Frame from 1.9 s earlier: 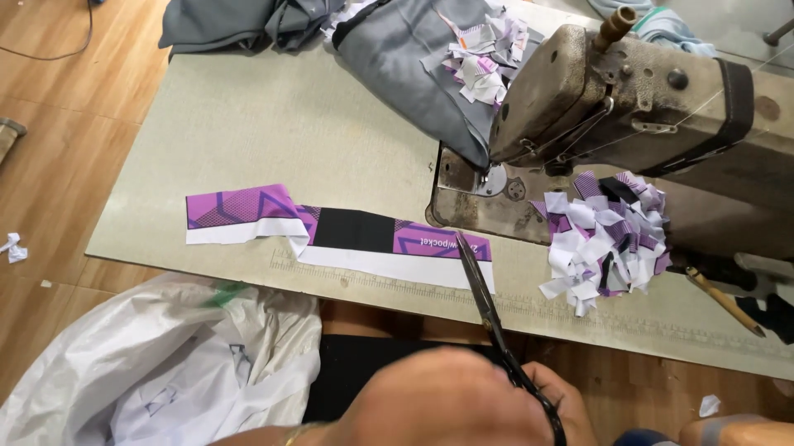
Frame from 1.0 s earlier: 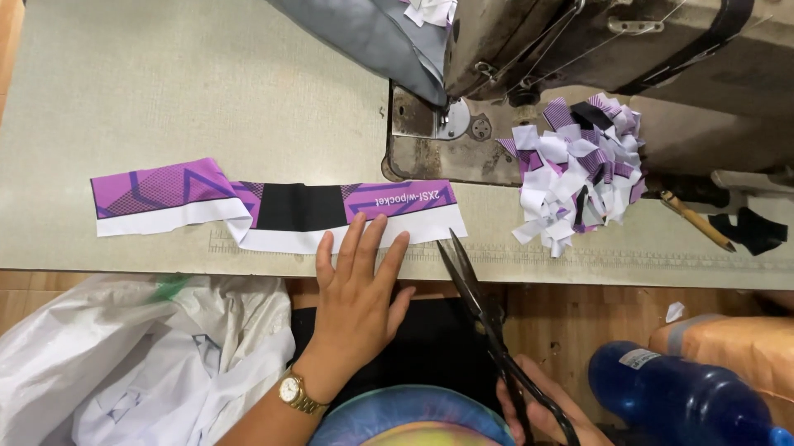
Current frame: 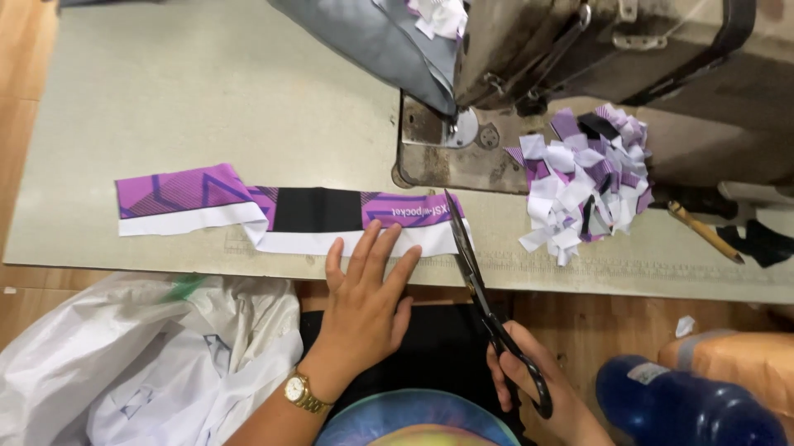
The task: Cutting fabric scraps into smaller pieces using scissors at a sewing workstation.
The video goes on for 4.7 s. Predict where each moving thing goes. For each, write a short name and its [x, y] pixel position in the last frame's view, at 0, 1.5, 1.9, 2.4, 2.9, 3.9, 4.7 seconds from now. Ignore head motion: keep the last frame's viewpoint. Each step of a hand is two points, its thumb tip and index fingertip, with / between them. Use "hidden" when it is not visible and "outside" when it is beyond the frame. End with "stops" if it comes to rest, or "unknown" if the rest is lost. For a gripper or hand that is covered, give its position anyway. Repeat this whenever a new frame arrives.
large black scissors: [484, 301] [515, 301] [517, 239] [548, 252] [536, 320] [483, 318] [474, 291]
left hand: [405, 300]/[417, 250] [387, 311]/[374, 270] [271, 340]/[253, 312] outside [223, 201]/[216, 189] [431, 282]/[427, 246] [428, 283]/[428, 251]
right hand: [499, 353]/[493, 362] [560, 351]/[523, 356] [572, 280]/[534, 291] [601, 287]/[556, 311] [566, 369]/[542, 362] [503, 373]/[493, 373] [485, 341]/[490, 351]

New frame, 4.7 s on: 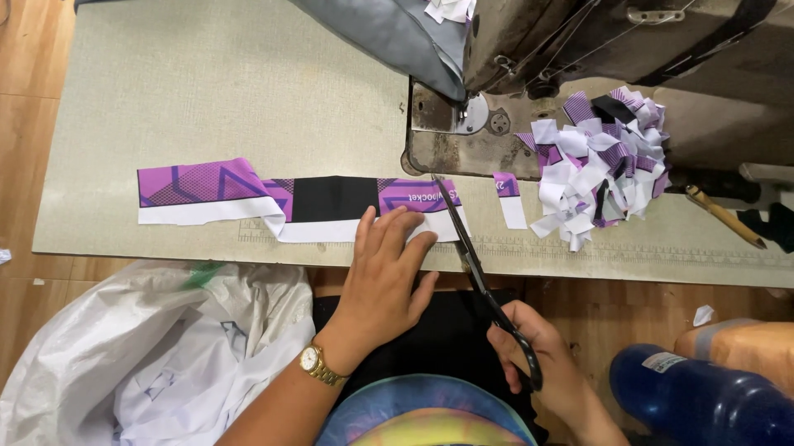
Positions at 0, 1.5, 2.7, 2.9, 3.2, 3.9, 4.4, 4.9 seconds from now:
large black scissors: [481, 279] [490, 295] [519, 298] [498, 327] [478, 309] [470, 280] [464, 266] [514, 276]
left hand: [434, 271]/[433, 239] [436, 272]/[430, 235] [430, 271]/[421, 238] [431, 270]/[424, 242] [430, 269]/[424, 247] [430, 270]/[425, 255] [429, 268]/[424, 259] [432, 269]/[422, 261]
right hand: [492, 329]/[498, 339] [502, 345]/[505, 352] [549, 336]/[529, 348] [532, 387]/[515, 374] [500, 366]/[490, 370] [487, 332]/[487, 345] [481, 310]/[485, 329] [531, 318]/[521, 336]

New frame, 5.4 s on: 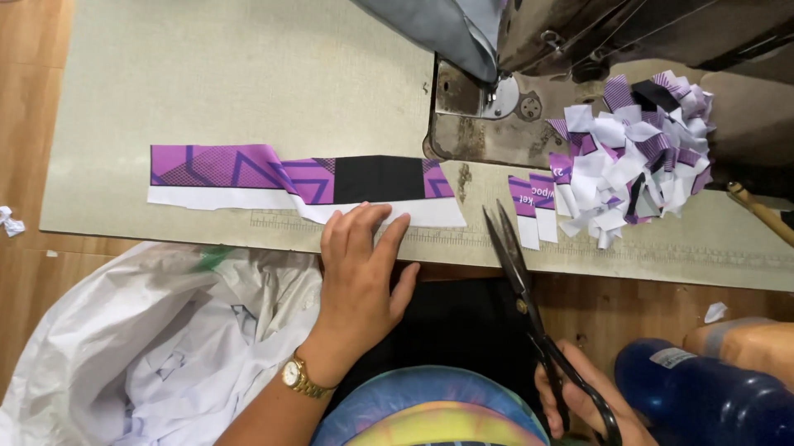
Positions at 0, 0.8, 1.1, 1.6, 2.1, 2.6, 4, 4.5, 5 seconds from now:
large black scissors: [530, 310] [488, 299] [480, 278] [501, 276] [504, 312] [510, 301] [480, 287] [474, 271] [496, 270]
small purple and white fabric piece: hidden hidden hidden [487, 202] [505, 203] stops
left hand: [415, 262]/[405, 219] [414, 273]/[418, 226] [413, 277]/[420, 235] [414, 276]/[420, 233] [410, 269]/[403, 212] [405, 268]/[399, 207] [409, 272]/[416, 224] [408, 275]/[417, 232] [410, 277]/[417, 233]
right hand: [563, 380]/[538, 385] [504, 359]/[511, 363] [502, 347]/[493, 347] [510, 332]/[515, 342] [533, 377]/[518, 377] [546, 372]/[524, 358] [495, 352]/[500, 356] [489, 337]/[494, 341] [503, 321]/[510, 330]

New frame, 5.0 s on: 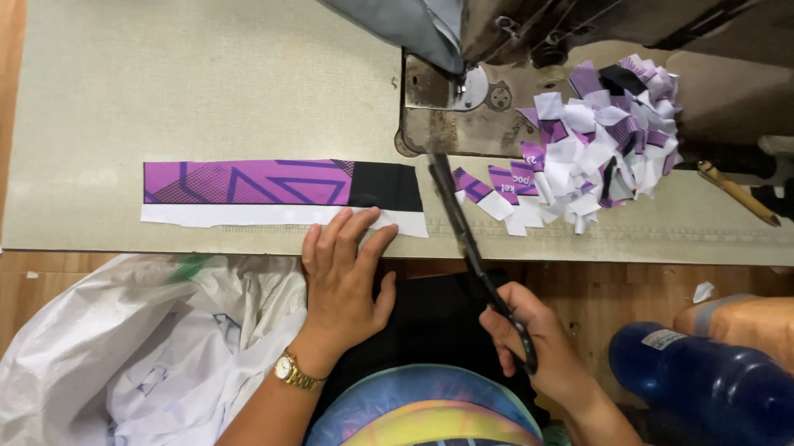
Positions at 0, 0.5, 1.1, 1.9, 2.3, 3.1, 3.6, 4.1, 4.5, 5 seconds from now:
large black scissors: [476, 263] [611, 212] [524, 289] [457, 281] [450, 269] [473, 263] [482, 270] [510, 260] [523, 284] [485, 301]
long purple and white fabric strip: [283, 195] [291, 196] [291, 193] [294, 196] [295, 197] [298, 193] [315, 190] [314, 190] [341, 186] [324, 204]
small black and white fabric piece: hidden hidden hidden hidden hidden [453, 201] [453, 201] [495, 195] [529, 188] [529, 188]
left hand: [390, 275]/[394, 230] [383, 269]/[400, 224] [387, 266]/[384, 212] [385, 269]/[390, 217] [388, 272]/[393, 224] [385, 273]/[395, 224] [400, 286]/[413, 237] [400, 283]/[413, 233] [416, 269]/[413, 204] [402, 275]/[401, 216]
right hand: [486, 312]/[494, 322] [618, 249]/[621, 265] [563, 353]/[530, 331] [476, 348]/[483, 347] [471, 335]/[472, 339] [488, 321]/[501, 329] [504, 329]/[504, 339] [523, 309]/[530, 323] [544, 345]/[535, 348] [513, 364]/[502, 366]

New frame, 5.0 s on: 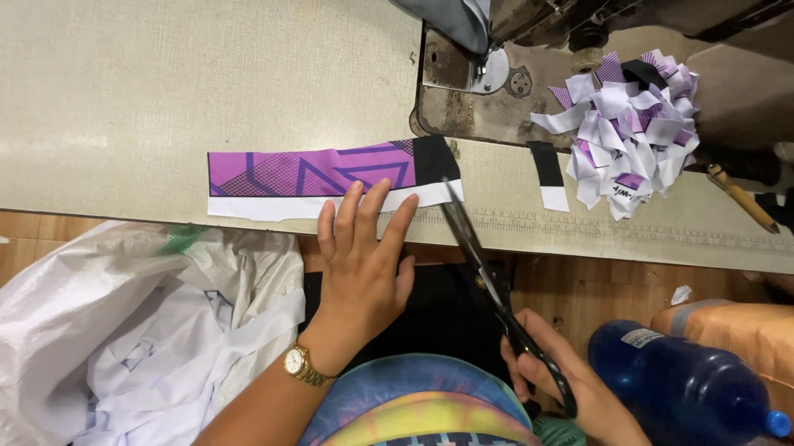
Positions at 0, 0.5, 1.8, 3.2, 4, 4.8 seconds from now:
large black scissors: [493, 291] [479, 271] [522, 293] [454, 247] [542, 257] [464, 275]
right hand: [519, 355]/[505, 356] [500, 337]/[497, 342] [547, 359]/[534, 353] [467, 311]/[481, 321] [548, 312]/[550, 320] [484, 334]/[476, 336]

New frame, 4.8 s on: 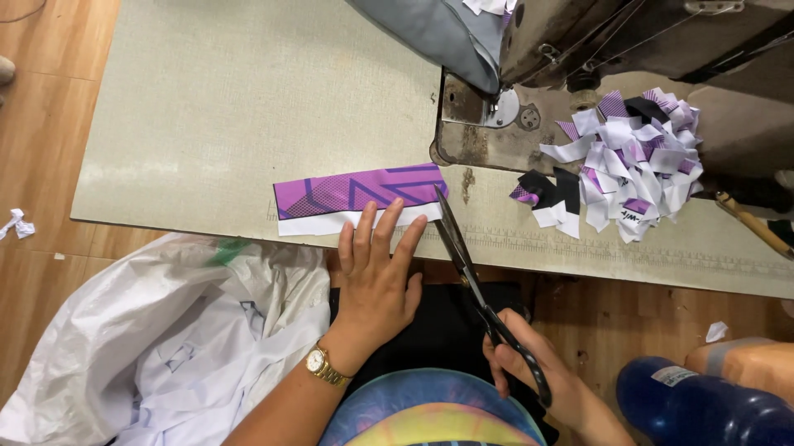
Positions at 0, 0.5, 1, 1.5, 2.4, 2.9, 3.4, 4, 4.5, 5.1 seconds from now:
large black scissors: [478, 291] [474, 282] [468, 256] [494, 252] [469, 288] [551, 284] [491, 306] [463, 280] [458, 270] [553, 247]
narrow purple patterned fabric piece: hidden hidden hidden [463, 184] [465, 227] [539, 197] stops
left hand: [415, 278]/[423, 219] [413, 275]/[423, 220] [410, 274]/[424, 219] [406, 268]/[423, 219] [410, 265]/[415, 209] [410, 265]/[412, 209] [409, 264]/[410, 209] [409, 263]/[411, 210] [406, 263]/[413, 216] [419, 268]/[419, 212]
right hand: [496, 346]/[489, 351] [487, 336]/[498, 346] [480, 304]/[491, 315] [502, 291]/[515, 305] [494, 336]/[480, 350] [574, 337]/[549, 340] [520, 358]/[507, 372] [485, 328]/[479, 342] [476, 315]/[475, 333] [562, 290]/[555, 304]

